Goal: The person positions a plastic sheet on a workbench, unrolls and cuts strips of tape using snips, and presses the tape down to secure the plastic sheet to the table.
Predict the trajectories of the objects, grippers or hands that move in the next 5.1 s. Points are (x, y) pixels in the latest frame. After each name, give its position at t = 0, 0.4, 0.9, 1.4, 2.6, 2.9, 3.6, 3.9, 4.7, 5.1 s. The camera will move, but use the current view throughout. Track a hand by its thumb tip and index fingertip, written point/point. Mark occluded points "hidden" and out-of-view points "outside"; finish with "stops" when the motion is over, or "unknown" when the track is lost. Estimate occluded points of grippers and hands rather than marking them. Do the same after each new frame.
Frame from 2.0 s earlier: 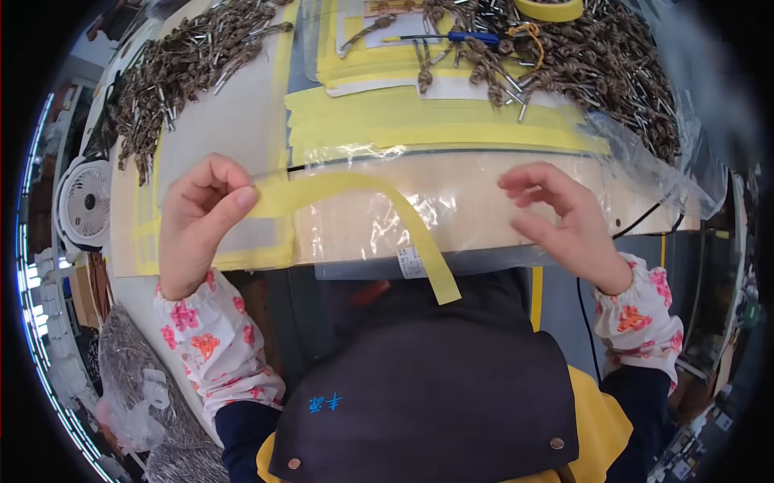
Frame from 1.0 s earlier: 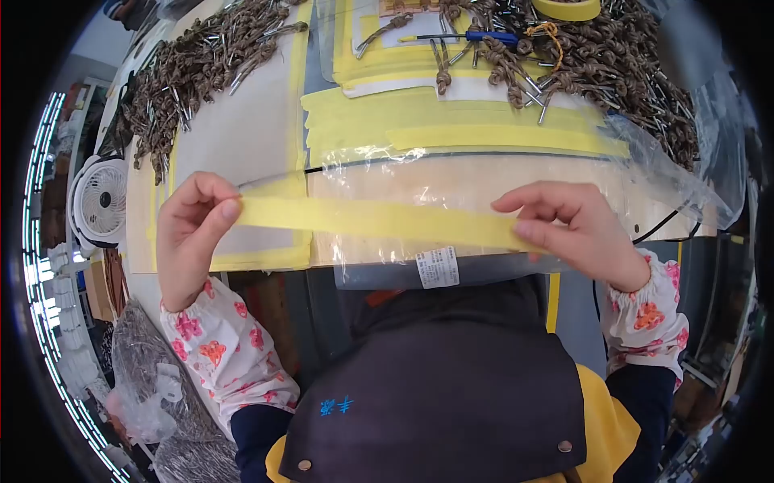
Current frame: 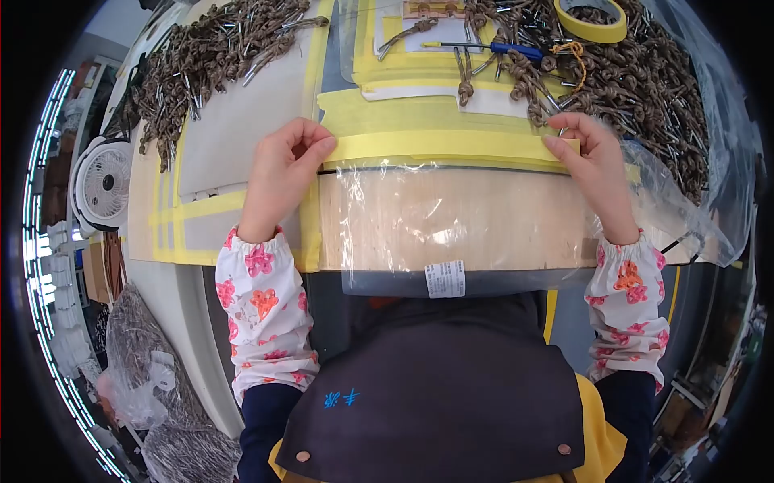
yellow tape strip: (440, 144) (445, 146) (447, 146) (446, 148) (451, 150) (449, 147) (449, 143) (452, 141) (434, 134) (460, 140)
left hand: (330, 141)/(328, 144) (335, 142)/(331, 144) (340, 139)/(335, 142) (343, 140)/(336, 140) (441, 219)/(424, 149) (401, 207)/(370, 144) (369, 198)/(330, 144) (429, 201)/(405, 139) (283, 163)/(266, 128) (282, 164)/(270, 126)
right hand: (549, 139)/(550, 124) (547, 141)/(551, 129) (550, 143)/(557, 134) (548, 144)/(557, 135) (510, 211)/(529, 152) (531, 198)/(537, 146) (549, 202)/(564, 154) (514, 201)/(522, 149) (380, 146)/(339, 131) (378, 160)/(348, 125)

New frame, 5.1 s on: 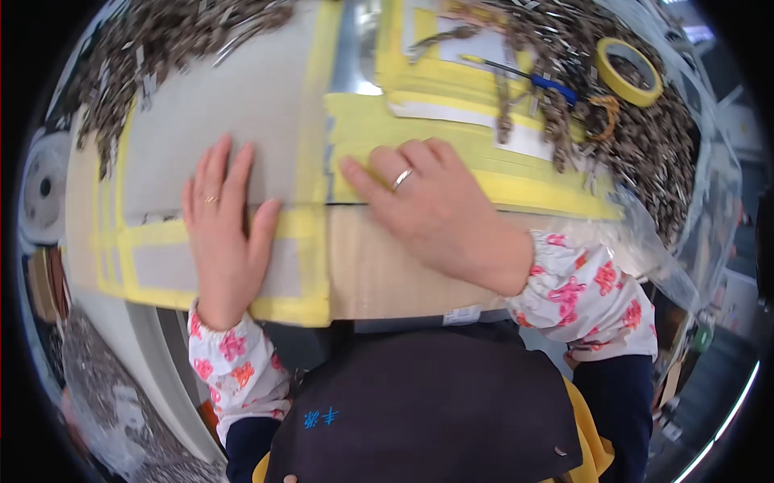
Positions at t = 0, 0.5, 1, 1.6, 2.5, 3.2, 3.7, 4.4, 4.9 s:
yellow tape strip: (478, 186) (489, 190) (508, 185) (506, 179) (504, 171) (477, 174) (478, 173) (452, 166) (452, 166)
yellow tape roll: (630, 76) (630, 76) (630, 76) (630, 76) (630, 76) (630, 76) (630, 76) (599, 143) (504, 319)
left hand: (262, 202)/(246, 149) (262, 201)/(251, 144) (262, 203)/(250, 149) (577, 238)/(600, 202) (542, 176)/(573, 145) (401, 265)/(422, 182) (361, 277)/(369, 205) (446, 373)/(481, 335) (482, 374)/(514, 370)
right hand: (395, 210)/(363, 164) (569, 244)/(592, 202) (674, 208)/(656, 196) (620, 246)/(622, 233) (617, 241)/(618, 227) (611, 244)/(615, 237) (605, 257)/(610, 237) (620, 243)/(637, 227) (512, 380)/(522, 368)

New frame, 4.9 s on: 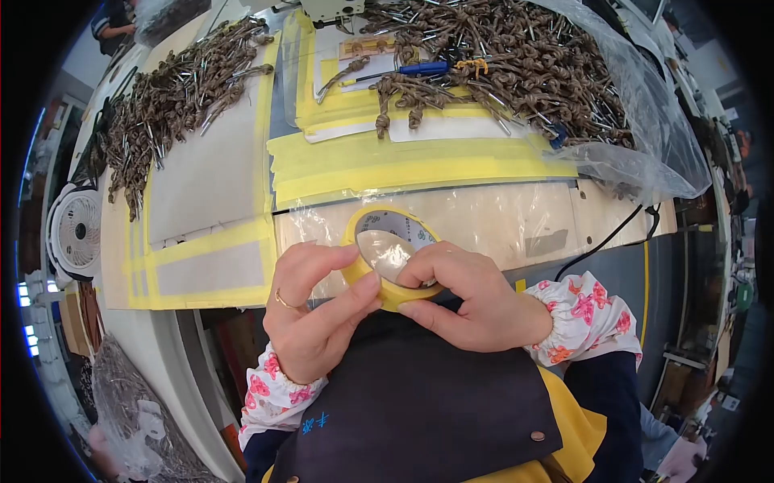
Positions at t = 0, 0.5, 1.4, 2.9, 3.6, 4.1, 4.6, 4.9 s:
yellow tape roll: (393, 254) (388, 245) (477, 218) (499, 225) stops
yellow tape strip: hidden hidden (350, 269) (355, 268) (360, 267) (367, 269) (360, 273) (366, 275)
left hand: (375, 303)/(376, 279) (362, 264)/(363, 261) (260, 285)/(259, 283) (248, 295)/(249, 295) stops
right hand: (410, 311)/(405, 290) (394, 298)/(398, 274) (469, 274)/(479, 254) (402, 68)/(399, 60) (602, 216)/(602, 209) (700, 187)/(696, 199) (617, 263)/(613, 269) (630, 251)/(624, 249)

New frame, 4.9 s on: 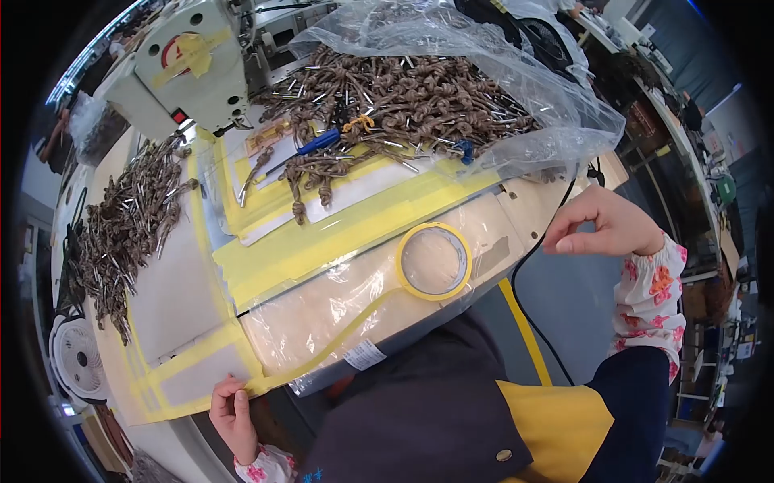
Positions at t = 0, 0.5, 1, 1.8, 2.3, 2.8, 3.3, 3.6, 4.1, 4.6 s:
yellow tape roll: (433, 261) (433, 261) (433, 261) (433, 261) (433, 261) (433, 261) (433, 261) (433, 261) (429, 272) (589, 250)
yellow tape strip: (333, 345) (326, 353) (320, 345) (321, 346) (321, 346) (322, 345) (315, 338) (315, 334) (319, 334) (238, 343)
black thread snips: hidden hidden (350, 96) (422, 268) (412, 282) (409, 284) (408, 254) (413, 183) (411, 198) (411, 198)
left hand: (240, 391)/(240, 387) (240, 391)/(240, 389) (238, 392)/(239, 390) (240, 393)/(239, 390) (239, 393)/(239, 390) (244, 395)/(244, 393) (234, 390)/(236, 390) (232, 388)/(236, 388) (229, 392)/(233, 392) (184, 419)/(186, 401)
right hand: (561, 247)/(556, 244) (333, 115)/(348, 106) (354, 106)/(360, 97) (412, 299)/(416, 261) (413, 295)/(407, 277) (409, 292)/(416, 285) (411, 264)/(414, 253) (393, 207)/(397, 185) (401, 303)/(432, 288) (614, 288)/(615, 271)

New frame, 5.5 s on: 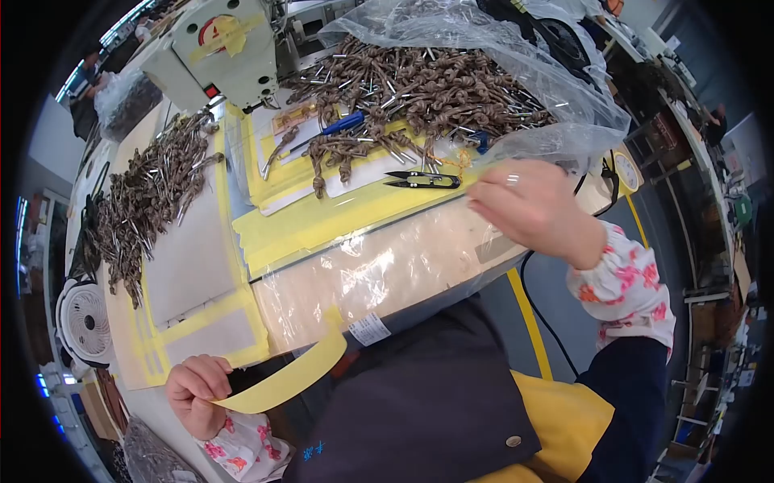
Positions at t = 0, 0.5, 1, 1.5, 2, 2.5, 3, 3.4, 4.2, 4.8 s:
yellow tape strip: (302, 373) (309, 387) (334, 376) (353, 310) (415, 218) (364, 210) (434, 207) (448, 174) (445, 178) (437, 180)
black thread snips: (424, 180) (406, 136) (375, 90) stops
left hand: (204, 401)/(203, 395) (214, 412)/(216, 407) (246, 394)/(245, 382) (243, 335)/(247, 334) (337, 239)/(334, 243) (298, 269)/(297, 270) (352, 232)/(347, 237) (383, 204)/(378, 208) (373, 196)/(367, 201) (367, 199)/(361, 201)
right hand: (485, 204)/(486, 193) (438, 137)/(427, 126) (329, 308)/(302, 268) (450, 279)/(453, 288) (495, 185)/(500, 193) (428, 147)/(419, 153) (507, 179)/(507, 180) (514, 138)/(513, 137) (514, 152)/(510, 147) (511, 153)/(503, 148)

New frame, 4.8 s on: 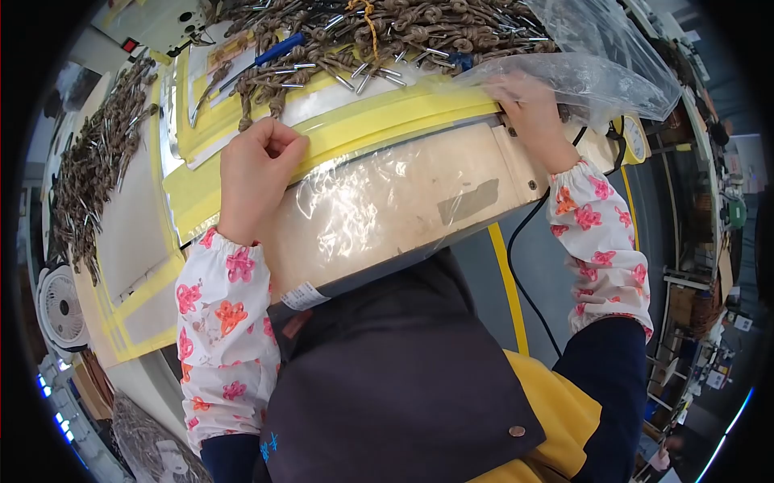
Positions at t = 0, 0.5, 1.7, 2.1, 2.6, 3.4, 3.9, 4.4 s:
yellow tape strip: (393, 117) (395, 115) (380, 122) (374, 125) (358, 129) (379, 121) (350, 132) (359, 125)
left hand: (299, 143)/(293, 146) (299, 141)/(293, 143) (298, 142)/(291, 146) (292, 143)/(274, 122) (247, 223)/(241, 185) (155, 281)/(143, 267) (144, 294)/(139, 291) (145, 297)/(140, 295)
right hand: (495, 91)/(485, 83) (490, 92)/(487, 83) (371, 193)/(395, 116) (400, 173)/(411, 110) (268, 243)/(256, 174) (310, 218)/(325, 141) (285, 213)/(271, 157) (400, 149)/(401, 99)

